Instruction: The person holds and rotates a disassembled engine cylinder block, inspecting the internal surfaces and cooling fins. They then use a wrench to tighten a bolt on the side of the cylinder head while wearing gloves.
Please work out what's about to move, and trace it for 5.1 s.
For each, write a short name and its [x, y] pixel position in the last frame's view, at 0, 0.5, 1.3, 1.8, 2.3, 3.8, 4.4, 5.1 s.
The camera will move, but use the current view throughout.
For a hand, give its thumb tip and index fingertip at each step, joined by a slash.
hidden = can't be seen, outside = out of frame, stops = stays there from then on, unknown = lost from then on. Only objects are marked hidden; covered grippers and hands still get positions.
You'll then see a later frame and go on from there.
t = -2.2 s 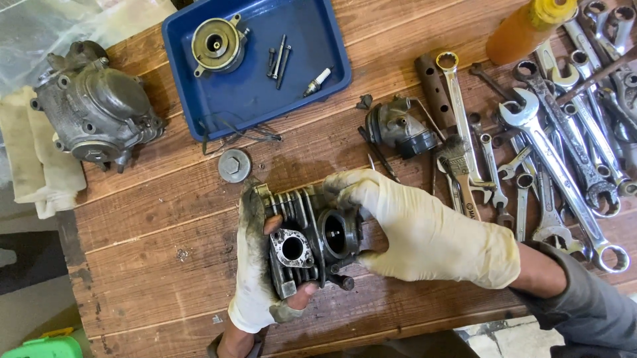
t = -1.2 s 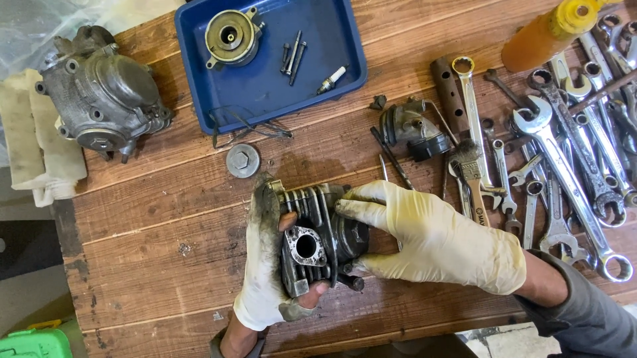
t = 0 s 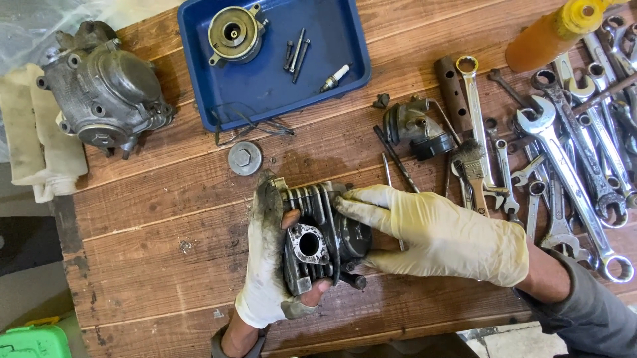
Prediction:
right hand: [365, 260]/[342, 201] [367, 257]/[342, 203] [367, 265]/[338, 206] [369, 253]/[341, 202] [363, 259]/[346, 194] [368, 244]/[341, 203] [361, 269]/[341, 200] [360, 260]/[345, 194]

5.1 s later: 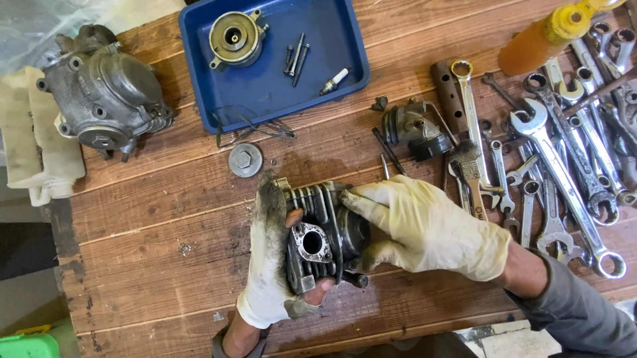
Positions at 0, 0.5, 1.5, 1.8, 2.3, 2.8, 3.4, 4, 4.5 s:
finned engine cylinder head: [323, 237] [322, 237] [324, 237] [326, 242] [322, 238] [273, 229] [280, 232] [294, 234] [286, 238]
dark round hex-head valve cap: [357, 232] [355, 240] [356, 232] [356, 235] [356, 232] [300, 224] [309, 226] [324, 224] [314, 225]
large chrome combination wrench: [569, 190] [569, 190] [562, 186] [555, 190] [507, 284] [423, 278] [407, 292] [391, 318] [448, 301]
left hand: [329, 281]/[293, 211] [328, 282]/[293, 211] [331, 281]/[291, 209] [331, 284]/[293, 213] [321, 285]/[286, 208] [263, 275]/[225, 205] [275, 277]/[240, 205] [297, 276]/[260, 211] [283, 282]/[249, 209]
right hand: [361, 259]/[346, 193] [367, 247]/[338, 206] [525, 171]/[562, 165] [545, 178]/[562, 178] [495, 268]/[479, 235] [393, 265]/[374, 254] [378, 266]/[369, 273] [372, 279]/[369, 292] [406, 259]/[412, 281]

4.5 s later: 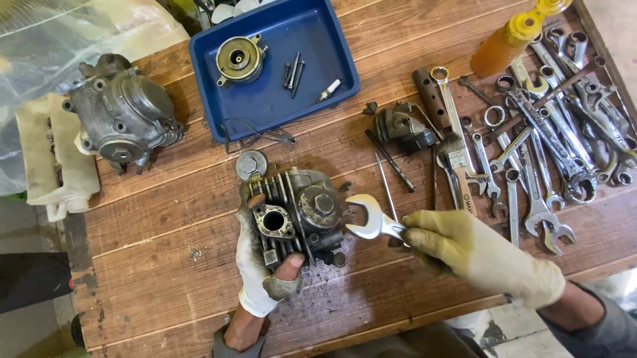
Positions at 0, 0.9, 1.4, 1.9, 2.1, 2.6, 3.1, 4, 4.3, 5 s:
finned engine cylinder head: [297, 219] [279, 217] [276, 214] [277, 214] [275, 215] [283, 214] [277, 204] [279, 207] [279, 206] [281, 216]
dark round hex-head valve cap: [321, 205] [302, 208] [300, 207] [302, 209] [300, 209] [307, 212] [299, 210] [304, 213] [302, 213] [304, 218]
large chrome combination wrench: [443, 251] [390, 193] [392, 207] [397, 218] [397, 217] [402, 230] [393, 250] [391, 261] [386, 261] [391, 262]
left hand: [296, 256]/[261, 197] [272, 254]/[239, 193] [272, 251]/[250, 192] [273, 251]/[250, 191] [272, 251]/[250, 191] [305, 250]/[261, 185] [305, 253]/[229, 211] [319, 238]/[263, 211] [318, 237]/[261, 212] [317, 240]/[253, 215]
right hand: [406, 235]/[414, 256] [359, 203]/[371, 214] [357, 218]/[348, 206] [359, 225]/[349, 212] [361, 225]/[353, 214] [370, 234]/[358, 235] [370, 244]/[340, 231] [365, 252]/[341, 241] [364, 252]/[340, 235] [368, 252]/[346, 246]

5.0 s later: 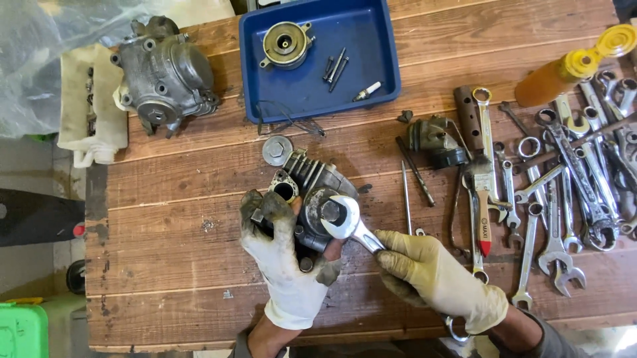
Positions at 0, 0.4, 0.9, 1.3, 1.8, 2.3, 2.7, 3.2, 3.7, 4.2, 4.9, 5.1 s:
finned engine cylinder head: [307, 204] [310, 208] [311, 208] [308, 209] [311, 208] [342, 214] [337, 216] [326, 216] [294, 219] [296, 222] [284, 221] [287, 212]
large chrome combination wrench: [400, 271] [419, 245] [537, 214] [550, 209] stops
left hand: [335, 234]/[280, 198] [345, 236]/[279, 205] [341, 242]/[281, 205] [334, 247]/[285, 203] [267, 212]/[280, 181] [290, 193]/[322, 197] [285, 200]/[338, 210] [287, 273]/[266, 244] [296, 274]/[252, 198] [336, 268]/[264, 242] [271, 275]/[236, 199] [277, 279]/[236, 199]
right hand: [380, 256]/[357, 246] [407, 234]/[391, 215] [526, 229]/[534, 188] [545, 205]/[568, 172] [385, 246]/[391, 180] [370, 219]/[375, 176] [364, 209]/[362, 174] [353, 203]/[340, 179] [298, 199]/[284, 140] [296, 250]/[317, 169] [307, 231]/[302, 159] [314, 135]/[298, 121]

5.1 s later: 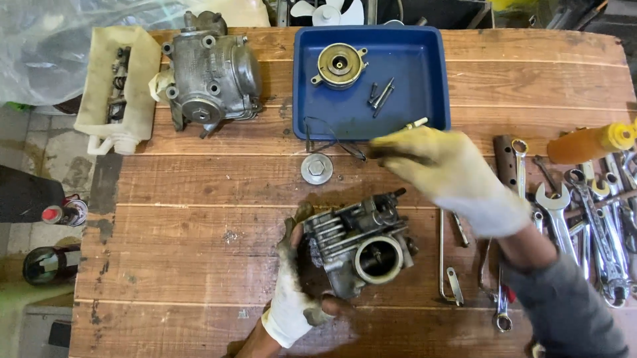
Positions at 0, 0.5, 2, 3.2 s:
silver round hex-head valve cap: [317, 168] [317, 173] [382, 258] [381, 257]
left hand: [341, 314]/[295, 220] [346, 312]/[297, 225] [361, 316]/[298, 234] [362, 314]/[302, 233]
right hand: [387, 167]/[370, 149] [330, 179]/[325, 179] [390, 285]/[371, 229] [389, 284]/[369, 233]

